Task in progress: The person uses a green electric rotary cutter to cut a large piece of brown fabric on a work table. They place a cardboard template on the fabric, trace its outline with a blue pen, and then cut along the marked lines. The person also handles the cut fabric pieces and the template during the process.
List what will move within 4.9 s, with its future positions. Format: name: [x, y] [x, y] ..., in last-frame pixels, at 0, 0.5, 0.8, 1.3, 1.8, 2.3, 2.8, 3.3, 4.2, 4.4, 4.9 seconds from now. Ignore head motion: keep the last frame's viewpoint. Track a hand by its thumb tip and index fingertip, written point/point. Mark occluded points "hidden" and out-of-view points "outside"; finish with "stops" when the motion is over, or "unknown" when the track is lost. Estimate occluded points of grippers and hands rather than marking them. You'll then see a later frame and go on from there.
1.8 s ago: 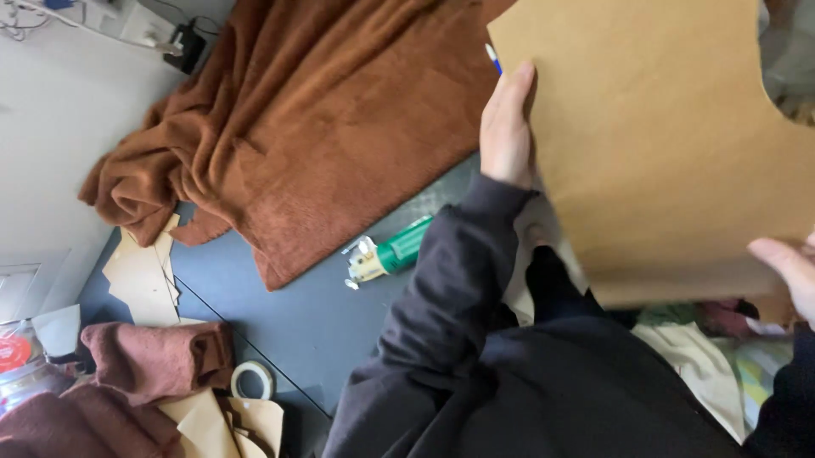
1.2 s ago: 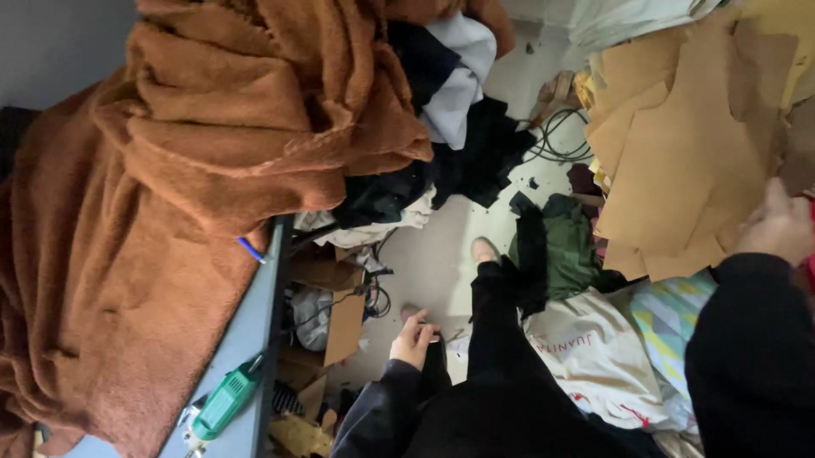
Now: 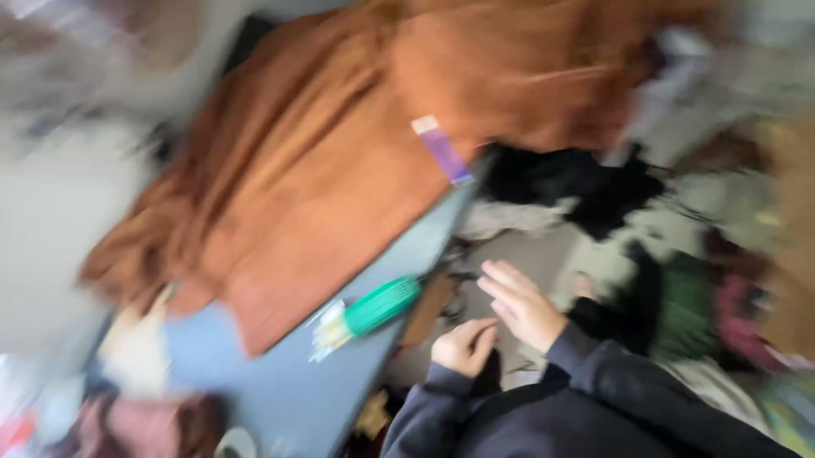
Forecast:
green electric rotary cutter: [367, 314] [381, 353] [443, 331] [523, 320] [509, 301] [501, 290] [481, 268] [459, 248] [515, 198] [513, 196] [539, 196]
left hand: [492, 331]/[494, 323] [324, 428]/[340, 422] [346, 411]/[355, 409] [455, 249]/[407, 214] [457, 258]/[406, 216] [455, 256]/[404, 213] [453, 252]/[399, 209] [452, 250]/[400, 210] [451, 246]/[438, 204] [457, 250]/[445, 205] [458, 246]/[443, 201]
right hand: [499, 303]/[486, 279] [385, 380]/[361, 348] [434, 352]/[438, 331] [498, 317]/[510, 308] [485, 301]/[502, 294] [479, 289]/[495, 283] [457, 266]/[476, 259] [433, 237]/[449, 239] [492, 209]/[502, 199] [492, 208]/[503, 197] [520, 209]/[529, 197]

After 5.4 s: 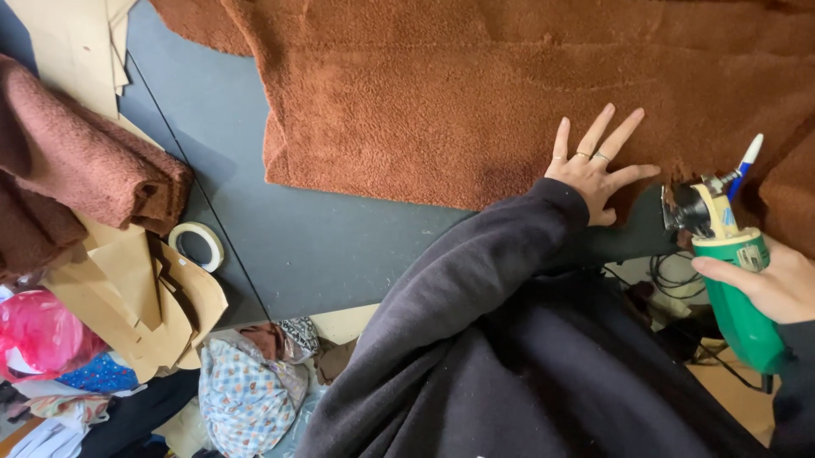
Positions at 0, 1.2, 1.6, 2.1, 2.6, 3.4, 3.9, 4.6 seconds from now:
green electric rotary cutter: [733, 271] [729, 224] [726, 222] [730, 185] [732, 159] [729, 169] [767, 125] [787, 44]
left hand: [608, 219]/[657, 169] [610, 226]/[661, 177] [610, 227]/[658, 174] [610, 224]/[659, 176] [614, 226]/[668, 174] [632, 148]/[648, 66] [640, 141]/[661, 89] [641, 155]/[672, 102]
right hand: [701, 262]/[711, 244] [696, 215]/[707, 206] [696, 211]/[709, 206] [696, 177]/[711, 170] [697, 149]/[705, 143] [692, 162]/[705, 154] [723, 119]/[734, 125] [787, 89]/[773, 49]

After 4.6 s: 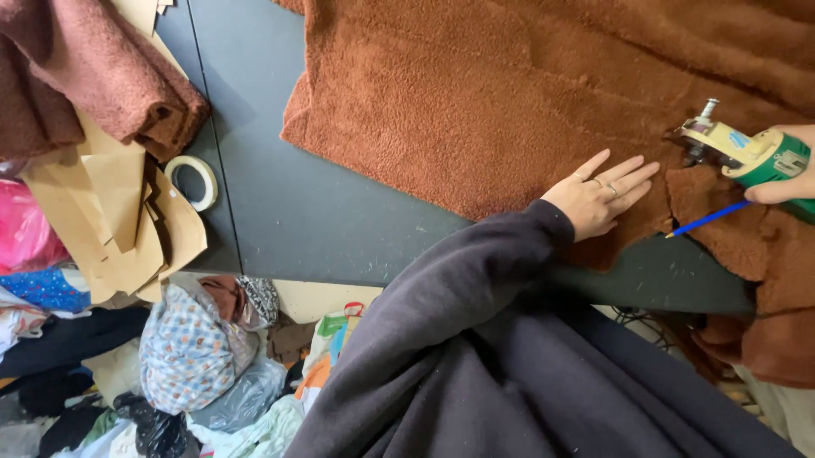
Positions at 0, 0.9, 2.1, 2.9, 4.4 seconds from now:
green electric rotary cutter: [759, 160] [694, 159] [665, 127] [622, 78] [499, 23]
left hand: [614, 221]/[651, 181] [526, 173]/[538, 152] [522, 178]/[542, 148] [523, 173]/[543, 140] [417, 106]/[407, 67]
right hand: [750, 199]/[747, 160] [678, 194]/[679, 153] [646, 161]/[647, 130] [611, 118]/[610, 86] [489, 61]/[492, 22]

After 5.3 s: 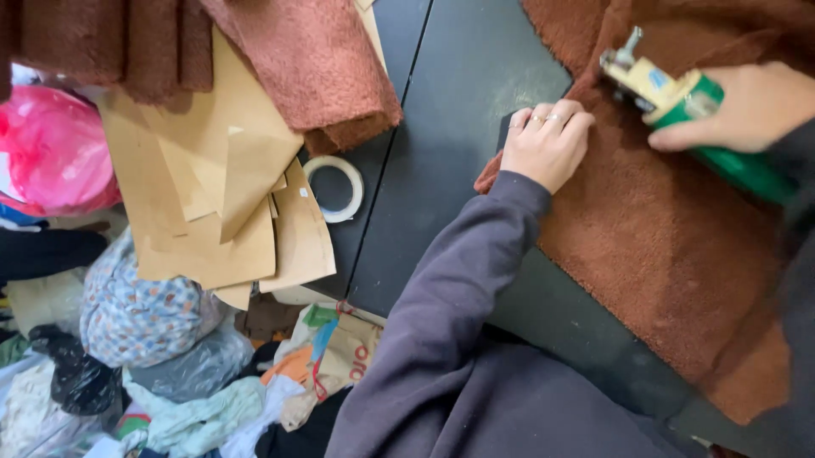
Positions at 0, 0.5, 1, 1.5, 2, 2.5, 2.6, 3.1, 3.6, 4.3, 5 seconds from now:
green electric rotary cutter: [690, 112] [614, 227] [532, 352] [435, 270] [437, 260] [446, 245] [452, 237] [476, 208] [499, 185] [538, 152] [512, 267]
large brown fleece fabric: [707, 38] outside outside hidden hidden hidden hidden hidden hidden hidden [742, 83]
brown fleece cut panel: [662, 254] [654, 222] stops
brown fleece scrap strip: hidden hidden hidden hidden hidden hidden hidden [461, 157] [472, 147] [475, 135] outside
left hand: [582, 128]/[586, 118] [567, 135]/[590, 85] [455, 199]/[458, 183] [445, 189]/[446, 182] [439, 183]/[444, 180] [440, 185]/[442, 181] [442, 183]/[443, 178] [433, 177]/[445, 167] [431, 178]/[440, 169] [429, 175]/[438, 167] outside

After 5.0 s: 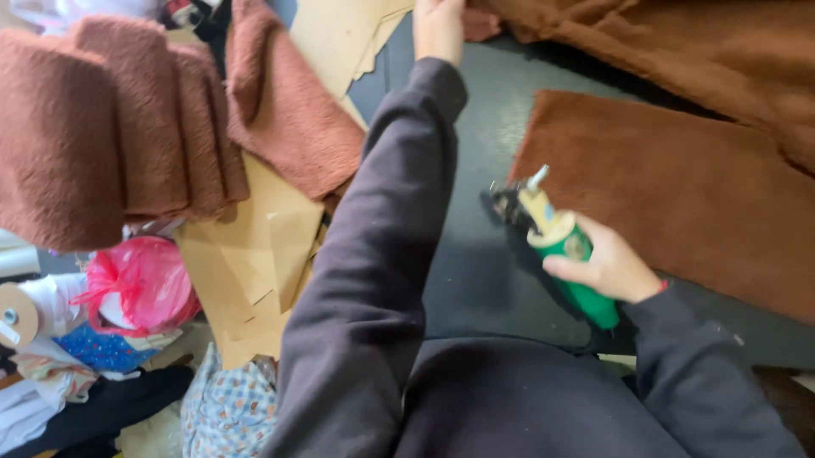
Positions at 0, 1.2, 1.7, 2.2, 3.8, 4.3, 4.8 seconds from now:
green electric rotary cutter: [560, 246] outside outside [784, 237] hidden hidden hidden
large brown fleece fabric: [688, 51] [787, 88] [755, 92] [674, 50] stops
brown fleece scrap strip: [479, 23] [581, 29] [580, 57] [462, 265] [407, 307] [311, 293] hidden
left hand: outside/[459, 0] [712, 131]/[704, 125] [662, 171]/[657, 165] [426, 316]/[408, 312] [369, 343]/[361, 336] [305, 292]/[301, 289] [468, 241]/[463, 222]
right hand: [551, 262]/[550, 227] outside unknown

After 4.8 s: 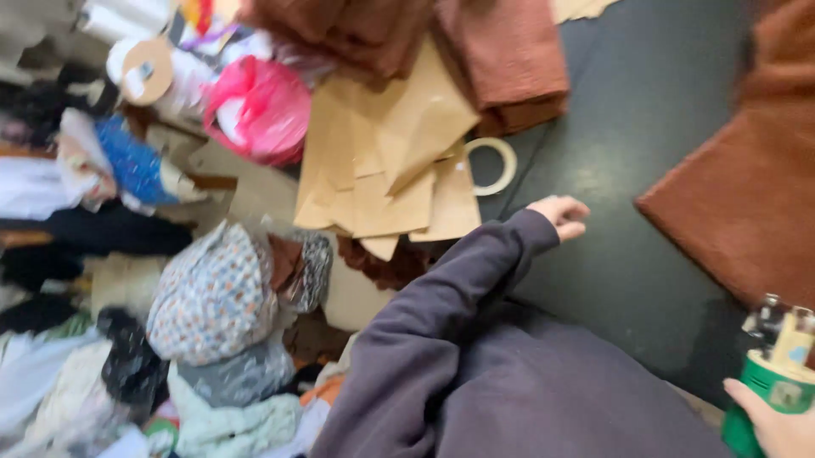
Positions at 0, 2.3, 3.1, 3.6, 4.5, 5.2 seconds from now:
blue pen with white cap: hidden outside [778, 313] [776, 310] [705, 331] [703, 312]
roll of masking tape: [488, 167] [597, 228] [673, 309] [670, 307] [648, 279] [550, 208]
left hand: [580, 231]/[580, 213] [597, 232]/[585, 236] [656, 310]/[651, 312] [657, 309]/[651, 310] [654, 294]/[641, 281] [565, 212]/[568, 199]

